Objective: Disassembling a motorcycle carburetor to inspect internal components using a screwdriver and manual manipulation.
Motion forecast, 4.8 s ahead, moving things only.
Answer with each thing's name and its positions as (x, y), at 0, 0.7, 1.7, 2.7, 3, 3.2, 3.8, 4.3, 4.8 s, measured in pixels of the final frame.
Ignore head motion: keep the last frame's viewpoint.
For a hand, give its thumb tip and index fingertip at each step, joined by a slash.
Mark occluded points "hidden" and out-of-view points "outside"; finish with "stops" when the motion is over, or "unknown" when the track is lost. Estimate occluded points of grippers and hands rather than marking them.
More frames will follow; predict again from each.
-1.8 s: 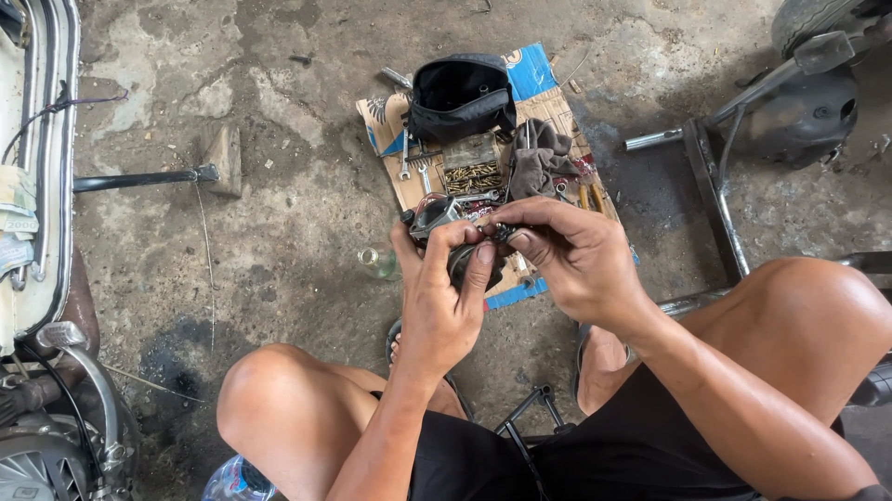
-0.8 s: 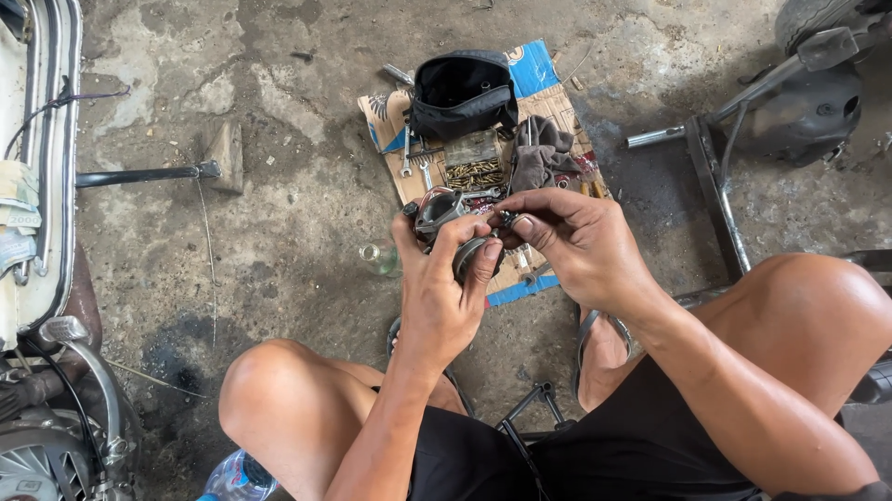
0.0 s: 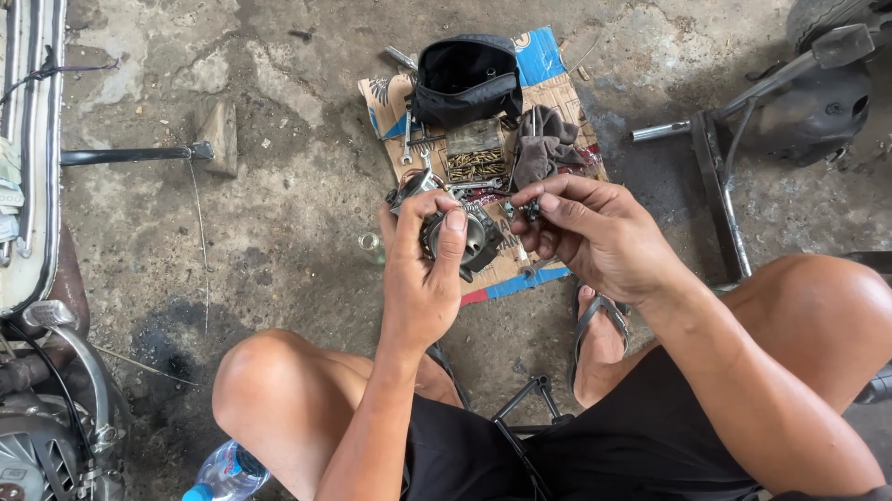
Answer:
silver metal carburetor: (457, 225) (463, 229) (497, 250) (502, 256) (497, 278) (497, 287) (495, 295) (498, 297) (493, 312)
adjustment screw with black knob: (530, 210) (534, 206) (530, 208) (522, 374) (513, 368) (501, 380) (506, 374) (528, 353) (557, 343)
small metal coil spring: hidden hidden hidden (442, 241) (440, 267) (440, 275) (455, 275) (466, 271) (469, 300)
left hand: (460, 215)/(458, 212) (456, 215)/(457, 211) (466, 196)/(483, 199) (435, 265)/(462, 233) (427, 282)/(439, 268) (427, 291)/(434, 279) (441, 293)/(447, 285) (440, 290)/(451, 283) (446, 319)/(452, 311)
right hand: (543, 202)/(519, 201) (548, 201)/(519, 199) (543, 201)/(510, 211) (516, 385)/(507, 349) (517, 380)/(532, 365) (508, 387)/(524, 390) (508, 380)/(514, 371) (540, 358)/(540, 348) (571, 348)/(571, 338)

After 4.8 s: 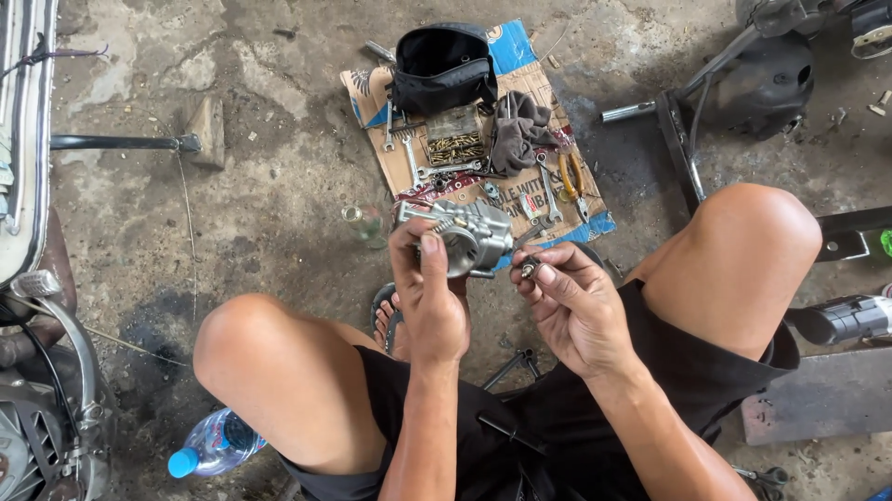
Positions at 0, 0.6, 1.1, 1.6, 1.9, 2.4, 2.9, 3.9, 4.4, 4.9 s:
silver metal carburetor: (466, 237) (473, 235) (473, 236) (474, 234) (474, 233) (469, 250) (469, 251) (467, 245) (442, 240) (447, 244)
adjustment screw with black knob: (528, 267) (538, 243) (532, 246) (531, 248) (539, 248) (564, 253) (561, 264) (551, 245) (554, 257) (535, 257)
small metal coil spring: (443, 225) (506, 249) (516, 249) (517, 251) (525, 250) (550, 255) (549, 266) (541, 244) (543, 257) (522, 258)
left hand: (422, 244)/(428, 238) (492, 260)/(493, 249) (499, 259)/(497, 248) (504, 263)/(502, 250) (485, 265)/(482, 239) (443, 271)/(417, 218) (458, 273)/(406, 190) (449, 274)/(444, 220) (495, 278)/(411, 212) (497, 282)/(406, 225)
right hand: (541, 271)/(540, 262) (549, 247)/(558, 243) (540, 257)/(548, 243) (545, 256)/(551, 253) (553, 257)/(557, 255) (578, 268)/(583, 264) (577, 280)/(577, 272) (566, 255)/(559, 256) (567, 270)/(568, 267) (545, 270)/(550, 271)

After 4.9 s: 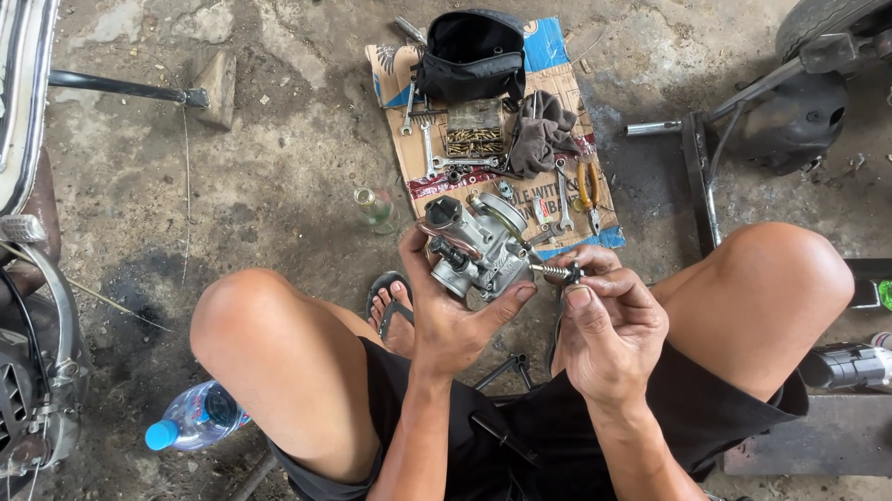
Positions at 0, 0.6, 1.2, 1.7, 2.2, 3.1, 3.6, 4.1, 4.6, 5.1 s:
silver metal carburetor: (477, 246) (488, 256) (497, 257) (501, 261) (504, 264) (505, 264) (498, 264) stops
adjustment screw with black knob: (569, 273) (548, 262) (542, 269) (549, 274) stops
small metal coil spring: (555, 271) (531, 257) (527, 261) (532, 266) stops
left hand: (525, 293)/(434, 221) (550, 279)/(448, 231) (553, 273)/(461, 236) (558, 273)/(469, 238) (555, 279)/(469, 242) (562, 276)/(469, 247) (555, 292)/(461, 246) (558, 275)/(467, 252) (551, 284)/(465, 244) (550, 286)/(456, 238)
right hand: (578, 288)/(583, 289) (560, 276)/(563, 277) (545, 283)/(552, 276) (551, 286)/(561, 274) (556, 285)/(562, 280) (561, 285)/(565, 274) (549, 290)/(561, 292) (567, 285)/(576, 297) (557, 288)/(564, 289) (559, 292)/(566, 296)

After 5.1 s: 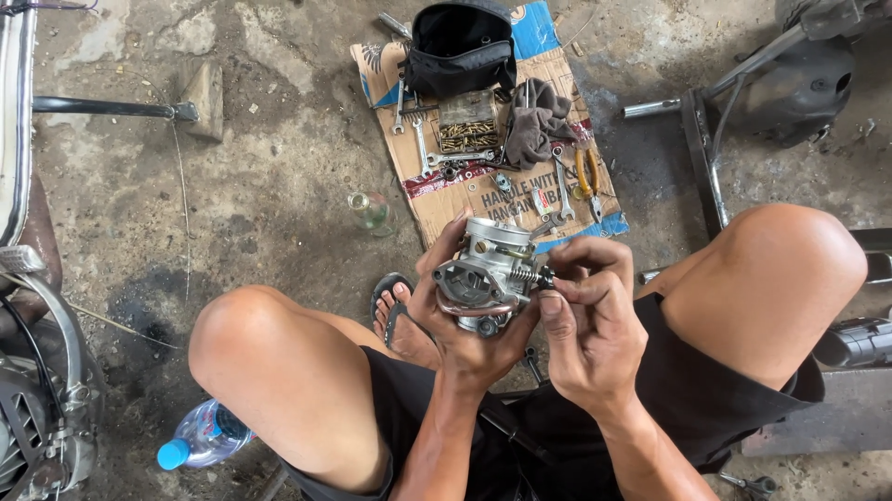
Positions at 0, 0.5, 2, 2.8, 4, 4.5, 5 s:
silver metal carburetor: (486, 276) (491, 276) (494, 272) (495, 270) (499, 278) (499, 276) (519, 283)
adjustment screw with black knob: (542, 278) (547, 282) (548, 280) (547, 277) (552, 287) (551, 281) (567, 291)
small metal coil spring: (525, 274) (529, 277) (531, 273) (532, 270) (535, 280) (537, 278) (554, 289)
left hand: (544, 292)/(443, 249) (548, 296)/(451, 260) (545, 300)/(458, 255) (559, 283)/(458, 249) (556, 297)/(466, 264) (546, 292)/(469, 263) (562, 305)/(493, 286)
right hand: (554, 298)/(562, 300) (552, 298)/(564, 301) (553, 297)/(564, 302) (549, 290)/(557, 289) (554, 300)/(561, 299) (563, 288)/(562, 294) (579, 275)/(575, 304)

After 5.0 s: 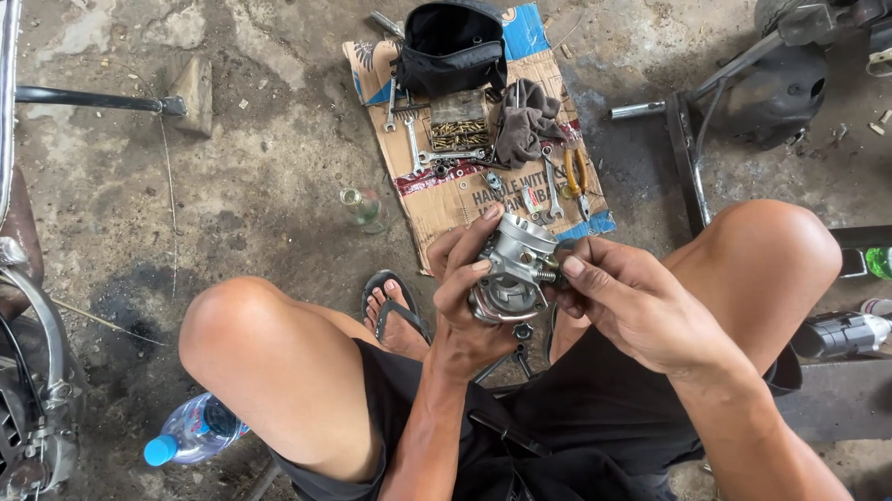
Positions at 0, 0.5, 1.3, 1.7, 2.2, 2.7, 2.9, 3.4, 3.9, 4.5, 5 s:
silver metal carburetor: (511, 270) (507, 266) (505, 265) (501, 262) (502, 262) (513, 265) (514, 270) (516, 271) (521, 262) (530, 275) (520, 268)
left hand: (553, 291)/(486, 271) (549, 285)/(481, 257) (547, 284)/(480, 259) (553, 279)/(473, 242) (552, 285)/(470, 243) (550, 289)/(485, 260) (551, 292)/(487, 267) (554, 291)/(489, 266) (558, 287)/(495, 251) (554, 285)/(505, 283) (553, 289)/(493, 264)
right hand: (569, 263)/(565, 291) (559, 278)/(562, 279) (549, 294)/(559, 289) (542, 286)/(563, 276) (553, 283)/(563, 265) (547, 277)/(569, 257) (544, 279)/(573, 262) (559, 285)/(574, 269) (553, 278)/(579, 258) (592, 277)/(567, 268) (550, 281)/(583, 268)

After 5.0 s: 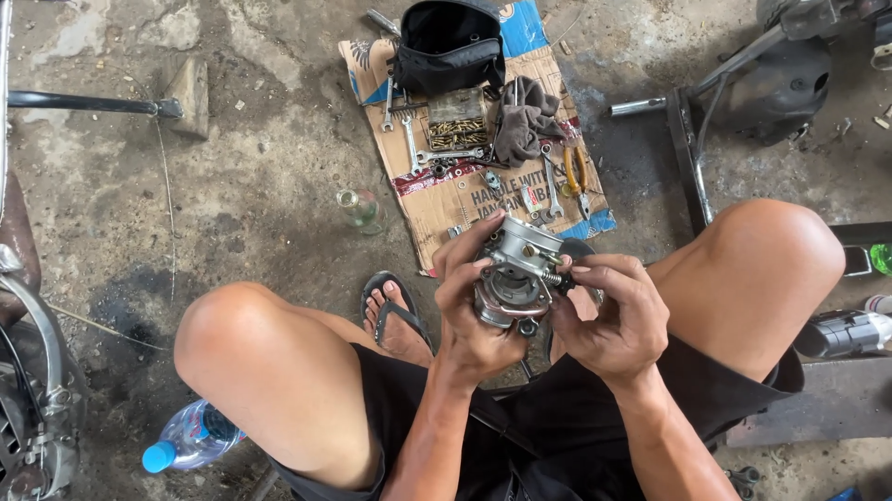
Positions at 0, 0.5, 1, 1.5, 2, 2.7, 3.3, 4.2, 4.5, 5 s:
silver metal carburetor: (517, 273) (521, 273) (527, 269) (538, 273) (540, 274) (542, 265) (585, 283) (540, 251) (426, 211) (431, 207)
left hand: (551, 293)/(489, 269) (559, 297)/(490, 261) (564, 297)/(499, 248) (573, 312)/(507, 239) (573, 313)/(509, 237) (569, 315)/(506, 237) (611, 336)/(552, 248) (574, 301)/(502, 226) (475, 231)/(405, 195) (454, 223)/(404, 195)
right hand: (548, 285)/(581, 272) (586, 291)/(570, 262) (597, 282)/(570, 268) (608, 283)/(580, 280) (605, 277)/(580, 287) (599, 260)/(583, 290) (649, 283)/(640, 321) (586, 243)/(589, 274) (592, 186)/(574, 199) (556, 201)/(552, 195)

